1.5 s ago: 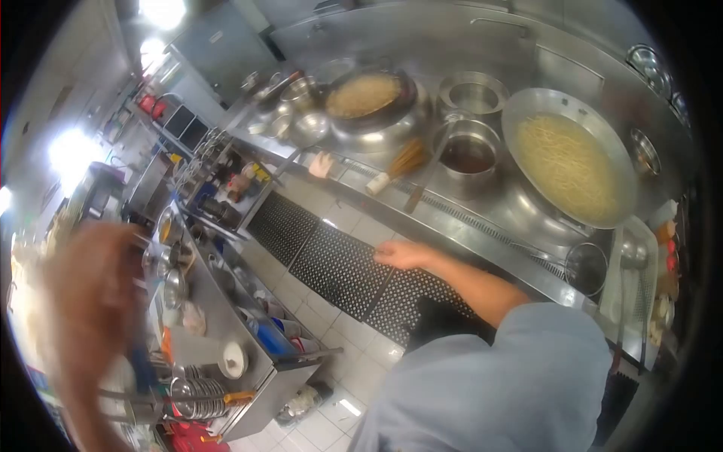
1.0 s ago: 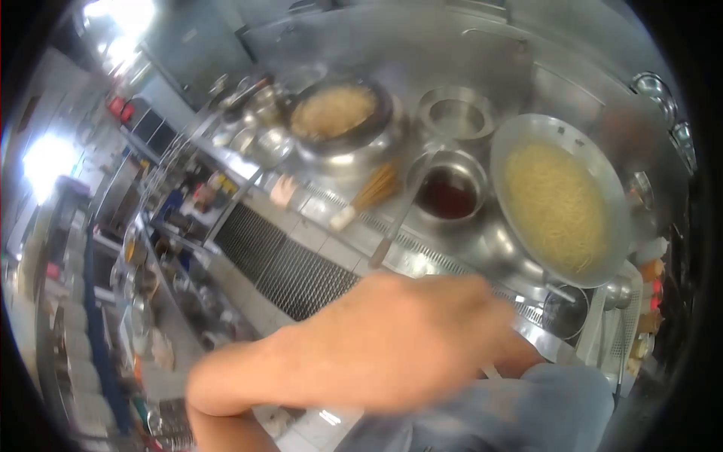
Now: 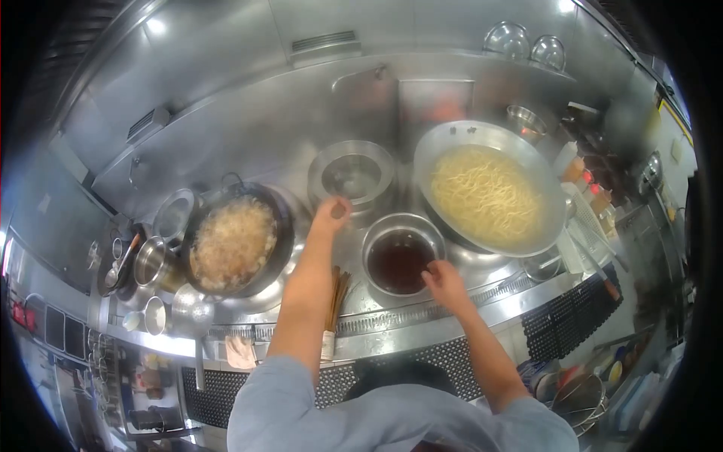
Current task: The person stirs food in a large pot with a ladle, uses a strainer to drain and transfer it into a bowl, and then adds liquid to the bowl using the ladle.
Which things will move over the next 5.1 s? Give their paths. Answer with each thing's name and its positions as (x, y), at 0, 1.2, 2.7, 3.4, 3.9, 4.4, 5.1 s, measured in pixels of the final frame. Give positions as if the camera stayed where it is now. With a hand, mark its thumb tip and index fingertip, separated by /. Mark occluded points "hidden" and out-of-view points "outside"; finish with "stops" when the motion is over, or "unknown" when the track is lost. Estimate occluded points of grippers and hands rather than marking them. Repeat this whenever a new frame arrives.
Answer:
long steel ladle with dark handle: (342, 194) (285, 263) (395, 281) (292, 274) (240, 257) (222, 261) (210, 286)
perforated steel strainer: (193, 311) (193, 311) (193, 311) (187, 313) (138, 260) (183, 234) (200, 252)
left hand: (340, 204)/(341, 203) (281, 331)/(275, 305) (329, 441)/(326, 438) (194, 365)/(210, 365) (162, 341)/(158, 335) (181, 289)/(179, 283) (187, 284)/(185, 286)
right hand: (426, 275)/(432, 267) (339, 254)/(340, 254) (439, 324)/(451, 304) (310, 338)/(312, 330) (263, 304)/(271, 283) (238, 302)/(247, 285) (217, 300)/(220, 299)

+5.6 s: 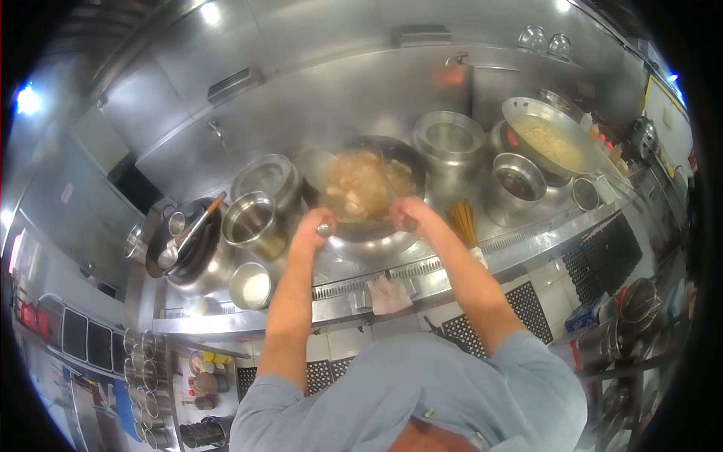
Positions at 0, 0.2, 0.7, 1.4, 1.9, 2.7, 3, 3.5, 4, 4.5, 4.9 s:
long steel ladle with dark handle: (391, 190) (388, 185) (404, 206) (382, 220) (391, 176) (431, 197) (430, 194) (403, 225) (455, 209) (492, 227) (502, 229)
perforated steel strainer: (324, 181) (321, 175) (328, 186) (338, 192) (320, 177) (284, 231) (303, 258) (321, 272) stops
left hand: (330, 212)/(328, 212) (323, 214)/(322, 214) (329, 230)/(329, 230) (333, 221)/(328, 222) (323, 217)/(324, 218) (333, 299)/(326, 297) (343, 322)/(344, 319) (336, 330)/(348, 324) (373, 412)/(370, 406) (402, 398)/(402, 401) (436, 406)/(427, 408)
right hand: (392, 205)/(397, 209) (396, 209)/(396, 214) (408, 239)/(408, 242) (385, 226)/(393, 230) (403, 211)/(401, 214) (458, 219)/(451, 215) (468, 226)/(458, 215) (442, 253)/(434, 240) (469, 257)/(474, 231) (501, 263)/(496, 251) (478, 341)/(471, 345)

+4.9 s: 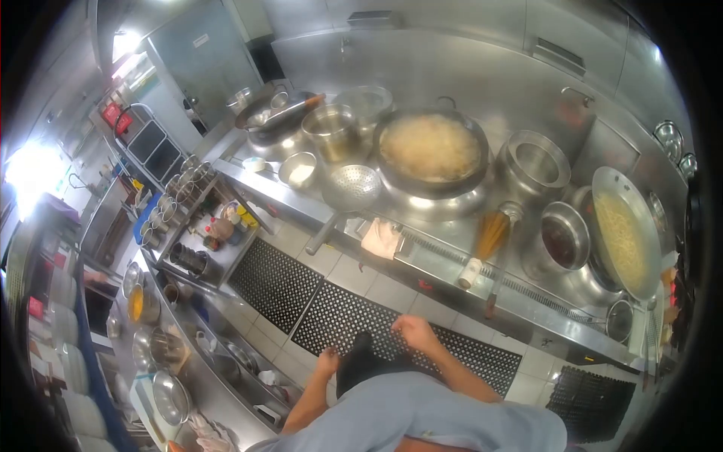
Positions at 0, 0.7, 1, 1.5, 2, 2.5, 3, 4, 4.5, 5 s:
long steel ladle with dark handle: (503, 254) (497, 252) (504, 250) (421, 128) (291, 76) (323, 92) (296, 74) (270, 84) (229, 116) (232, 132)
small steel bowl of white paste: (298, 171) (298, 171) (298, 171) (298, 171) (298, 171) (298, 171) (291, 164) (295, 151) (302, 158) (310, 160)
left hand: (341, 357)/(336, 353) (306, 366)/(302, 374) (306, 370)/(305, 376) (244, 304)/(246, 307) (217, 277)/(219, 278) (239, 201)/(241, 196) (272, 175)/(275, 176) (276, 163)/(282, 163) (288, 167)/(303, 161) (299, 171)/(309, 168)
right hand: (404, 327)/(396, 324) (481, 301)/(485, 302) (502, 294)/(510, 288) (402, 170)/(407, 173) (292, 96)/(293, 98) (322, 96)/(322, 97) (291, 91)/(295, 94) (265, 88)/(269, 91) (224, 148)/(233, 149) (216, 170)/(230, 172)

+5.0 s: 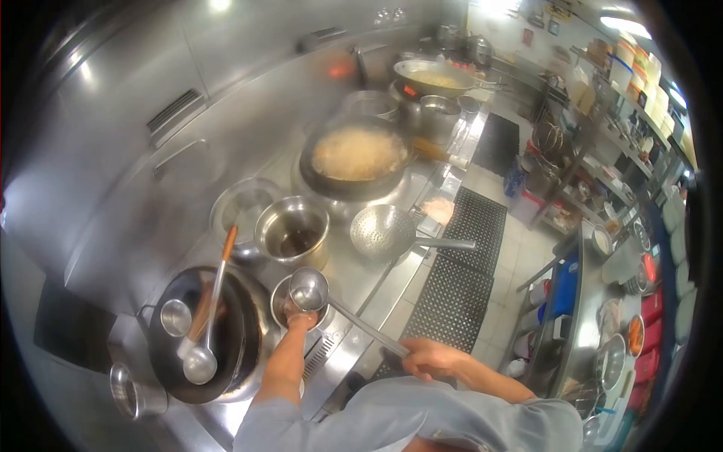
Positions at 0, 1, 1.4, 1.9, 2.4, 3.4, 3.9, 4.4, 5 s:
long steel ladle with dark handle: (350, 319) (360, 312) (341, 314) (333, 318) (356, 314) (379, 302) (389, 303) (349, 321) (275, 247)
small steel bowl of white paste: (296, 303) (298, 305) (301, 316) (282, 334) (326, 309) (326, 304) (328, 308) (322, 311) (322, 311)
left hand: (319, 313)/(311, 304) (323, 328)/(322, 324) (303, 325)/(297, 325) (273, 347)/(277, 343) (355, 317)/(344, 313) (338, 296)/(331, 293) (329, 296)/(327, 292) (296, 341)/(298, 339) (300, 316)/(294, 314)
right hand: (410, 366)/(395, 355) (420, 362)/(405, 347) (416, 352)/(393, 345) (406, 348)/(383, 342) (427, 356)/(409, 342) (434, 359)/(422, 350) (437, 360)/(424, 350) (425, 368)/(410, 351) (331, 293)/(324, 269)

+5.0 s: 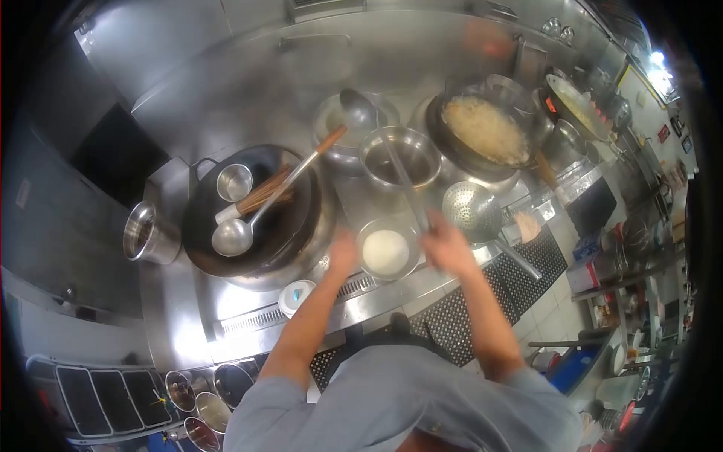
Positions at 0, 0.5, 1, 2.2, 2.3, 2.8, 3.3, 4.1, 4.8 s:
long steel ladle with dark handle: (393, 164) (370, 128) (382, 205) (448, 291) (428, 293) (421, 298) (402, 290) (406, 294) (393, 289)
small steel bowl of white paste: (386, 249) (375, 240) (367, 229) (342, 256) (339, 252) (371, 251) (380, 243) (376, 242) (346, 241)
left hand: (358, 242)/(353, 238) (395, 271)/(392, 263) (381, 242)/(386, 228) (320, 260)/(327, 254) (316, 260)/(327, 253) (369, 282)/(369, 273) (376, 266)/(373, 252) (371, 259)/(359, 243) (334, 260)/(327, 246)
right hand: (424, 238)/(425, 212) (390, 130)/(388, 132) (439, 271)/(410, 255) (466, 350)/(456, 330) (444, 353)/(438, 330) (417, 366)/(427, 345) (411, 351)/(419, 342) (415, 372)/(425, 363) (417, 351)/(424, 342)

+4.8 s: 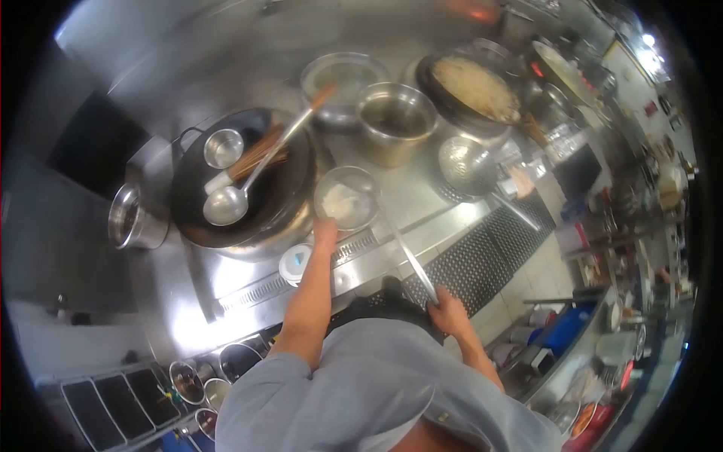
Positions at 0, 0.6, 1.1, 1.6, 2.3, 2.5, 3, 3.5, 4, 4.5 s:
long steel ladle with dark handle: (401, 243) (391, 56) (384, 61) (388, 126) (397, 278) (411, 293) (395, 263) (389, 263) (389, 256) (404, 264)
small steel bowl of white paste: (347, 198) (342, 221) (340, 228) (340, 228) (347, 230) (347, 228) (339, 224) (336, 228) (337, 231) (342, 231)
left hand: (334, 220)/(325, 207) (351, 247)/(331, 227) (359, 244)/(350, 214) (359, 248)/(349, 216) (355, 245)/(343, 225) (356, 250)/(344, 228) (349, 247)/(339, 229) (345, 231)/(345, 222) (355, 245)/(355, 227) (351, 251)/(359, 229)
right hand: (432, 305)/(437, 295) (420, 100)/(419, 100) (396, 65)/(400, 69) (439, 187)/(413, 182) (408, 339)/(402, 315) (414, 351)/(407, 342) (407, 332)/(398, 304) (400, 334)/(391, 318) (405, 335)/(399, 310) (413, 345)/(406, 319)

